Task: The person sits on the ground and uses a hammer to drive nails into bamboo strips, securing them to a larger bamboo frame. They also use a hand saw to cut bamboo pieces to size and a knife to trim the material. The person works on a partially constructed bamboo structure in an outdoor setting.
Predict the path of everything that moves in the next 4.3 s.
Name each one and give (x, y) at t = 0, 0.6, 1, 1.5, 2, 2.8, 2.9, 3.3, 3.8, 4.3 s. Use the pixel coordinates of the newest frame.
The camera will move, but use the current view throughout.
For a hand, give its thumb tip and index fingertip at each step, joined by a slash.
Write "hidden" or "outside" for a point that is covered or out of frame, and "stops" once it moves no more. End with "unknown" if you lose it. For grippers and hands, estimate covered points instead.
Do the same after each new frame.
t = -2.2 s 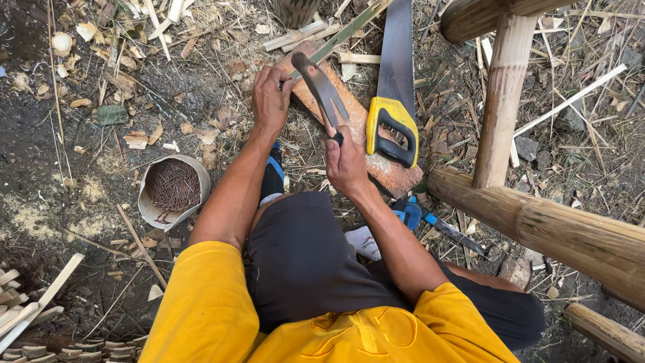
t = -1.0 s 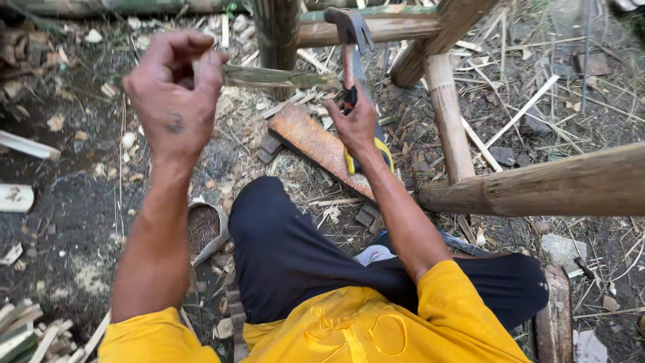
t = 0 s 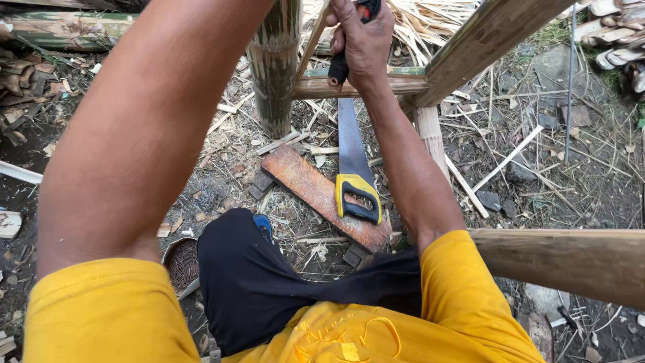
claw hammer with red and black handle: (365, 12) outside outside outside outside outside outside (354, 80) (316, 115) (314, 108)
thin green bamboo strip: (313, 38) (292, 12) (291, 1) outside outside outside outside outside outside outside
left hand: (316, 20)/(314, 11) (295, 87)/(307, 76) (302, 41)/(310, 51) (295, 62)/(291, 54) (298, 53)/(296, 49) (314, 56)/(313, 50) (315, 52)/(314, 46) (263, 31)/outside (276, 26)/(258, 23) (279, 28)/(265, 28)
right hand: (342, 3)/(340, 7) (291, 19)/(293, 0) (289, 6)/outside outside outside outside outside (356, 81)/(347, 91) (319, 115)/(328, 106) (323, 111)/(329, 101)

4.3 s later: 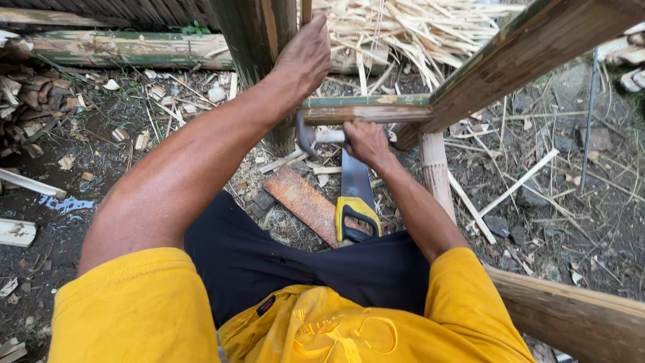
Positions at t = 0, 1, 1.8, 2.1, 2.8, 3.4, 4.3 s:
claw hammer with red and black handle: (335, 136) (345, 127) (338, 133) (334, 131) (336, 133) (357, 113) outside
thin green bamboo strip: (306, 12) (279, 17) (282, 14) (283, 13) (281, 19) outside outside
left hand: (309, 63)/(296, 62) (261, 86)/(288, 58) (262, 80)/(289, 49) (254, 83)/(280, 56) (265, 87)/(281, 57) outside outside
right hand: (342, 139)/(350, 131) (345, 128)/(336, 132) (339, 138)/(334, 140) (336, 136)/(329, 140) (334, 139)/(328, 141) (351, 124)/(349, 128) outside

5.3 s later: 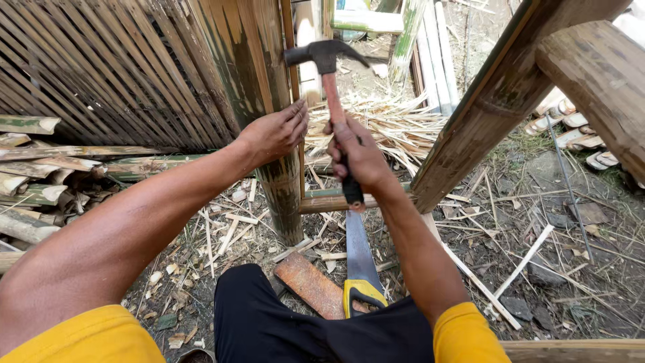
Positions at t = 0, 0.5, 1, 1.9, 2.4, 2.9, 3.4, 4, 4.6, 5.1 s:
claw hammer with red and black handle: (336, 111) (384, 83) (369, 101) (394, 74) (339, 87) (420, 115) (342, 127) (398, 128) (369, 121) (385, 145)
left hand: (278, 142)/(308, 126) (279, 142)/(308, 125) (274, 141)/(306, 127) (267, 143)/(308, 131) (268, 144)/(305, 127) (267, 170)/(302, 158) (273, 170)/(305, 160) (271, 172)/(303, 160) (267, 180)/(300, 167) (266, 180)/(296, 167)
right hand: (340, 120)/(330, 132) (388, 80)/(375, 90) (387, 59)/(373, 70) (396, 65)/(379, 73) (337, 91)/(330, 105) (411, 115)/(398, 119) (364, 115)/(360, 136) (379, 120)/(369, 132) (367, 124)/(357, 135) (384, 152)/(372, 160)

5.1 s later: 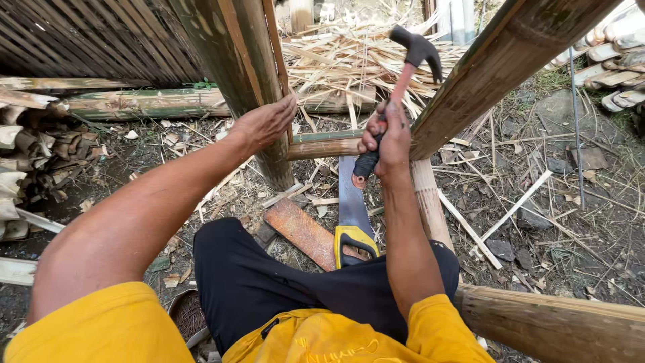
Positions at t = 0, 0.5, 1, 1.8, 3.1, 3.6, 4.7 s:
claw hammer with red and black handle: (398, 93) (405, 106) (340, 111) (380, 97) (357, 150) (349, 161) (386, 174)
left hand: (260, 125)/(294, 112) (262, 130)/(298, 117) (266, 130)/(300, 115) (256, 139)/(290, 124) (260, 56)/(218, 34) (261, 62)/(193, 26) (265, 65)/(198, 33)
right hand: (396, 101)/(382, 111) (380, 110)/(372, 118) (339, 125)/(334, 135) (371, 110)/(358, 122) (358, 155)/(346, 161) (337, 169)/(336, 168) (355, 163)/(347, 165)

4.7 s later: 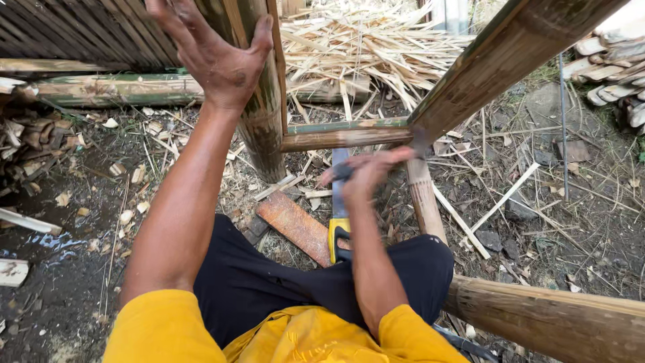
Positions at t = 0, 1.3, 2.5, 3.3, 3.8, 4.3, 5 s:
claw hammer with red and black handle: (383, 160) (293, 241) (321, 257) stops
thin bamboo strip with pale inner face: (461, 221) (461, 221) (480, 200) (512, 184) (457, 230) (340, 289) (379, 257)
right hand: (351, 148)/(342, 149) (286, 246)/(295, 240) (453, 197)/(453, 198) (509, 189)/(508, 191) (403, 195)/(414, 179) (353, 212)/(361, 195) (394, 182)/(380, 163)

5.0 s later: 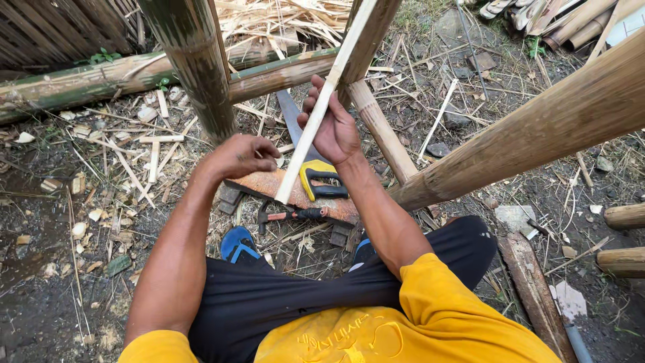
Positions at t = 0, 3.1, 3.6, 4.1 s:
hand saw with yellow handle: (310, 153) (462, 10) outside (356, 104)
right hand: (333, 91)/(316, 77) (460, 70)/(427, 41) (476, 22)/outside (383, 152)/(387, 120)

